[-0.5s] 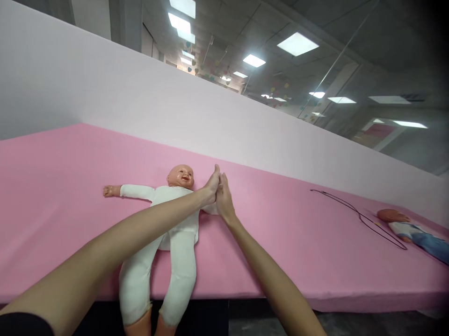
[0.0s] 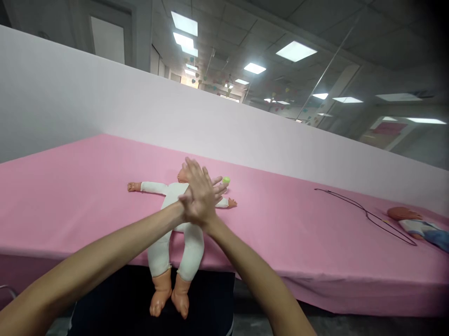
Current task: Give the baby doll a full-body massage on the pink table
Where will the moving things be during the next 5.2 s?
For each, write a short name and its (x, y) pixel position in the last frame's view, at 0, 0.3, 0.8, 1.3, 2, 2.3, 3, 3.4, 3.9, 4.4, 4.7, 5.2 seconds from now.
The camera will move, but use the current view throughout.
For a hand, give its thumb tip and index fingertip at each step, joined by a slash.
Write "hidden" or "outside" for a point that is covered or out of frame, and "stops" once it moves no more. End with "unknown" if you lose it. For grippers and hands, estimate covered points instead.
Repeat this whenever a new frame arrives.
baby doll in white outfit: (180, 213) (180, 213) (184, 207) stops
left hand: (200, 162)/(218, 165) (196, 164)/(210, 162) (177, 193)/(177, 187) (183, 189)/(184, 181) (181, 192)/(180, 184) (167, 194)/(162, 184) (155, 181)/(150, 175) (165, 178)/(160, 177) (173, 178)/(172, 178) unknown
right hand: (182, 184)/(188, 157) (177, 190)/(194, 157) (199, 200)/(201, 193) unknown

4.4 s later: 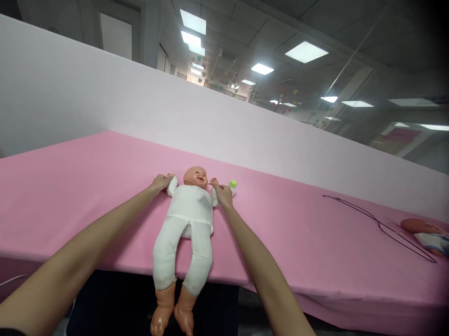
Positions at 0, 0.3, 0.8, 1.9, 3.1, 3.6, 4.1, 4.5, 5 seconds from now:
right hand: (212, 180)/(211, 188) (215, 192)/(215, 189) (218, 201)/(218, 193) (218, 201)/(217, 199) (218, 196)/(217, 198) (218, 205)/(216, 201) (217, 199)/(217, 200) (218, 200)/(217, 201) (222, 211)/(221, 203)

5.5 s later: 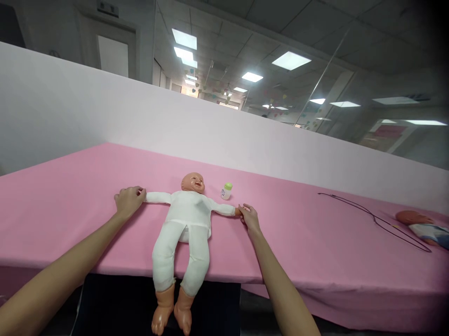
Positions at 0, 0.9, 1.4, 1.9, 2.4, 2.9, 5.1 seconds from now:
left hand: (143, 192)/(143, 193) (221, 169)/(230, 181) unknown
right hand: (238, 205)/(241, 204) (232, 195)/(227, 183) (216, 182)/(217, 170) (184, 197)/(188, 175) (167, 218)/(174, 185) (189, 204)/(187, 197) (190, 209)/(190, 194)

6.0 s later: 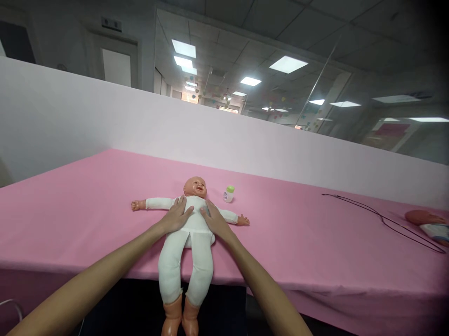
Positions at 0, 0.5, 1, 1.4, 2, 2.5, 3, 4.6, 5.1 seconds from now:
left hand: (193, 207)/(185, 198) (200, 213)/(192, 202) (199, 218)/(190, 207) (186, 209)/(178, 199) (198, 209)/(193, 199) (191, 213)/(193, 205) (187, 218)/(179, 206) outside/(181, 326) (182, 212)/(185, 214)
right hand: (201, 208)/(204, 200) (195, 211)/(200, 201) (190, 223)/(190, 208) (190, 216)/(197, 203) (194, 210)/(196, 198) (189, 219)/(190, 208) (197, 219)/(204, 208) (239, 212)/(242, 217) (200, 203)/(204, 214)

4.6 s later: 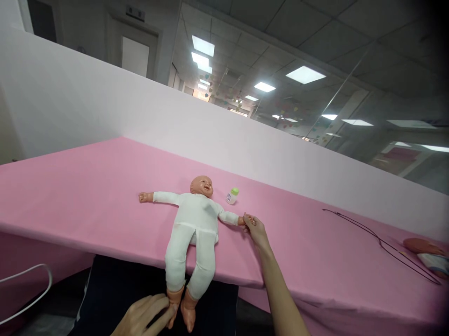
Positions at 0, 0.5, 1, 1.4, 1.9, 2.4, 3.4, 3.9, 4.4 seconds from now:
left hand: (165, 332)/(180, 311) (190, 206)/(192, 209) (139, 300)/(150, 295) (188, 210)/(191, 210) (143, 301)/(152, 293) (186, 213)/(188, 209) (177, 231)/(179, 225) (160, 251)/(165, 246) (162, 246)/(166, 242)
right hand: (243, 214)/(244, 220) (207, 200)/(209, 211) (242, 205)/(245, 212) (209, 205)/(211, 216) (239, 197)/(242, 201) (210, 208)/(208, 212) (218, 206)/(218, 211) (239, 200)/(239, 202) (239, 200)/(238, 206)

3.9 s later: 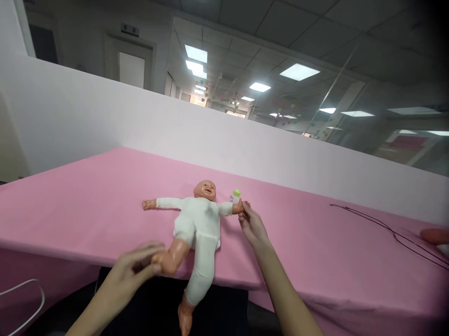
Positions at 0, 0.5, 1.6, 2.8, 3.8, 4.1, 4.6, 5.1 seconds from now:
left hand: (163, 260)/(168, 255) (166, 256)/(169, 250) (162, 289)/(164, 289) (203, 227)/(200, 220) (189, 224)/(188, 220) (156, 280)/(163, 269) (189, 236)/(190, 230) (162, 329)/(172, 313)
right hand: (241, 203)/(242, 205) (241, 202)/(241, 208) (246, 213)/(249, 215) (214, 217)/(211, 219) (226, 212)/(223, 215) (245, 209)/(248, 214) (220, 215)/(217, 218) (248, 214)/(255, 218)

